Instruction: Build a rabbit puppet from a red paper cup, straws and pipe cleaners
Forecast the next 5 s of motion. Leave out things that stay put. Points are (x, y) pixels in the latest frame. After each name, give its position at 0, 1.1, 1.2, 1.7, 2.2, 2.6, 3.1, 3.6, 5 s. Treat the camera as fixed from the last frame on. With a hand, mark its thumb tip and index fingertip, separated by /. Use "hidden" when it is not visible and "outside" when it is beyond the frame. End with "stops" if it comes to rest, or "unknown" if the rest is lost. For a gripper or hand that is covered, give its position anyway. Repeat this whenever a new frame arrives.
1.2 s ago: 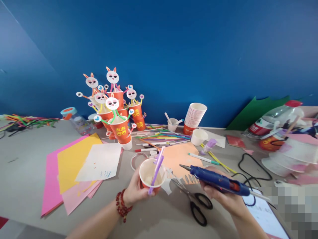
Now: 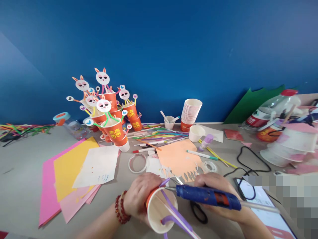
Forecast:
red paper cup with purple straw arms: (160, 208) (162, 206) (162, 206) (162, 207) (162, 206) (162, 207) (162, 207) (162, 207) (159, 199)
blue hot glue gun: (206, 197) (203, 192) (203, 192) (203, 191) (203, 191) (203, 191) (203, 191) (204, 193) (217, 181)
left hand: outside/(164, 182) outside/(164, 180) outside/(164, 180) outside/(165, 181) outside/(165, 181) outside/(165, 181) outside/(165, 182) outside/(167, 185) outside/(158, 176)
right hand: (198, 203)/(197, 194) (195, 195)/(197, 193) (194, 195)/(197, 193) (193, 194)/(198, 193) (192, 192)/(200, 195) (192, 192)/(199, 194) (191, 193)/(199, 195) (192, 195)/(197, 195) (199, 190)/(199, 188)

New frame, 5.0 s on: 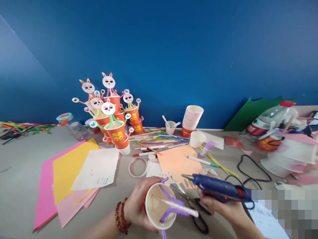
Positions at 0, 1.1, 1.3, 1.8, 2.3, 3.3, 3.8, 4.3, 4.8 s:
red paper cup with purple straw arms: (160, 205) (172, 217) (172, 217) (169, 206) (157, 195) (153, 194) (141, 203) (147, 206) (145, 205)
blue hot glue gun: (219, 189) (196, 184) (196, 185) (202, 178) (251, 149) (221, 148) stops
left hand: outside/(159, 181) outside/(177, 197) outside/(178, 197) outside/(173, 189) (154, 201)/(164, 184) (146, 190)/(163, 187) (131, 174)/(149, 206) (137, 175)/(155, 212) (136, 176)/(162, 198)
right hand: (201, 197)/(201, 196) (181, 193)/(182, 191) (182, 193)/(182, 190) (185, 187)/(185, 187) (235, 151)/(230, 155) unknown

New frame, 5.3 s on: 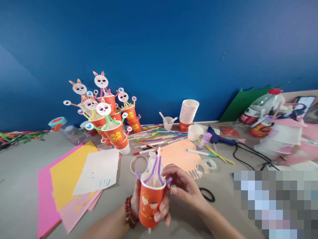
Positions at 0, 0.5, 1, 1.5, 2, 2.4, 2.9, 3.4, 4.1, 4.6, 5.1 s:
red paper cup with purple straw arms: (151, 202) (158, 210) (162, 212) (163, 213) (163, 214) (162, 214) (162, 215) (161, 215) (163, 215) (165, 215) (166, 216)
left hand: (139, 175)/(162, 209) (148, 182)/(172, 211) (153, 188)/(174, 219) (154, 188)/(175, 220) (155, 191)/(179, 209) (151, 188)/(178, 207) (152, 192)/(179, 209) (150, 191)/(178, 208) (154, 192)/(177, 220) (156, 194)/(177, 219) (155, 198)/(180, 220)
right hand: (172, 188)/(165, 177) (167, 189)/(164, 178) (164, 182)/(166, 181) (165, 182)/(167, 181) (166, 183)/(167, 183) (168, 183)/(167, 182) (166, 182)/(166, 182) (169, 183)/(167, 184) (169, 183)/(168, 182) (169, 178)/(172, 181) (170, 179)/(174, 183)

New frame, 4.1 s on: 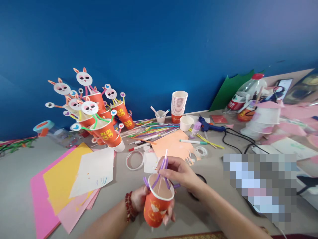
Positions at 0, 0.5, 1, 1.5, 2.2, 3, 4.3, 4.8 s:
red paper cup with purple straw arms: (158, 202) (159, 202) (161, 204) (159, 203) (153, 196) (151, 194) stops
left hand: (148, 183)/(172, 205) (149, 185)/(171, 205) (149, 188)/(173, 205) (147, 183)/(170, 206) (141, 178)/(169, 186) (137, 177)/(163, 186) (134, 179)/(161, 199) (134, 175)/(160, 198)
right hand: (160, 173)/(160, 172) (161, 168)/(164, 171) (161, 169)/(166, 173) (162, 167)/(160, 171) (175, 167)/(156, 165) (175, 171)/(153, 164) (164, 195)/(150, 171) (163, 191)/(153, 179)

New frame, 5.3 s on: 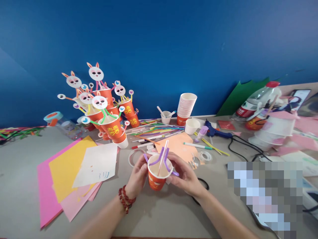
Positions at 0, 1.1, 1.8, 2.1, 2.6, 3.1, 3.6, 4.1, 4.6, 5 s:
red paper cup with purple straw arms: (158, 173) (153, 172) (152, 172) (153, 172) (154, 184) (157, 201) (157, 196) stops
left hand: (147, 163)/(152, 158) (148, 167)/(147, 151) (149, 167)/(147, 151) (149, 168)/(147, 151) (141, 163)/(151, 162) (145, 172)/(150, 176) (144, 174)/(147, 173) stops
right hand: (168, 178)/(163, 158) (165, 175)/(160, 163) (167, 172)/(164, 170) (167, 172)/(165, 172) (174, 178)/(172, 178) (176, 184)/(173, 183) (173, 180)/(171, 178) stops

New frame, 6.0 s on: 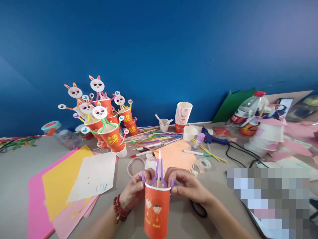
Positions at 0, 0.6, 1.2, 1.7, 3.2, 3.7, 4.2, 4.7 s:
red paper cup with purple straw arms: (157, 211) (157, 210) (158, 213) (157, 206) (154, 183) (154, 187) (153, 183) (153, 183)
left hand: (145, 183)/(146, 184) (145, 183)/(146, 184) (147, 185)/(147, 187) (144, 181)/(146, 181) (151, 180)/(152, 160) (152, 185)/(155, 163) (153, 183)/(153, 161) (152, 180)/(153, 161)
right hand: (172, 190)/(171, 188) (172, 190)/(171, 189) (171, 191)/(171, 190) (172, 190)/(170, 187) (168, 180)/(165, 176) (168, 183)/(168, 182) stops

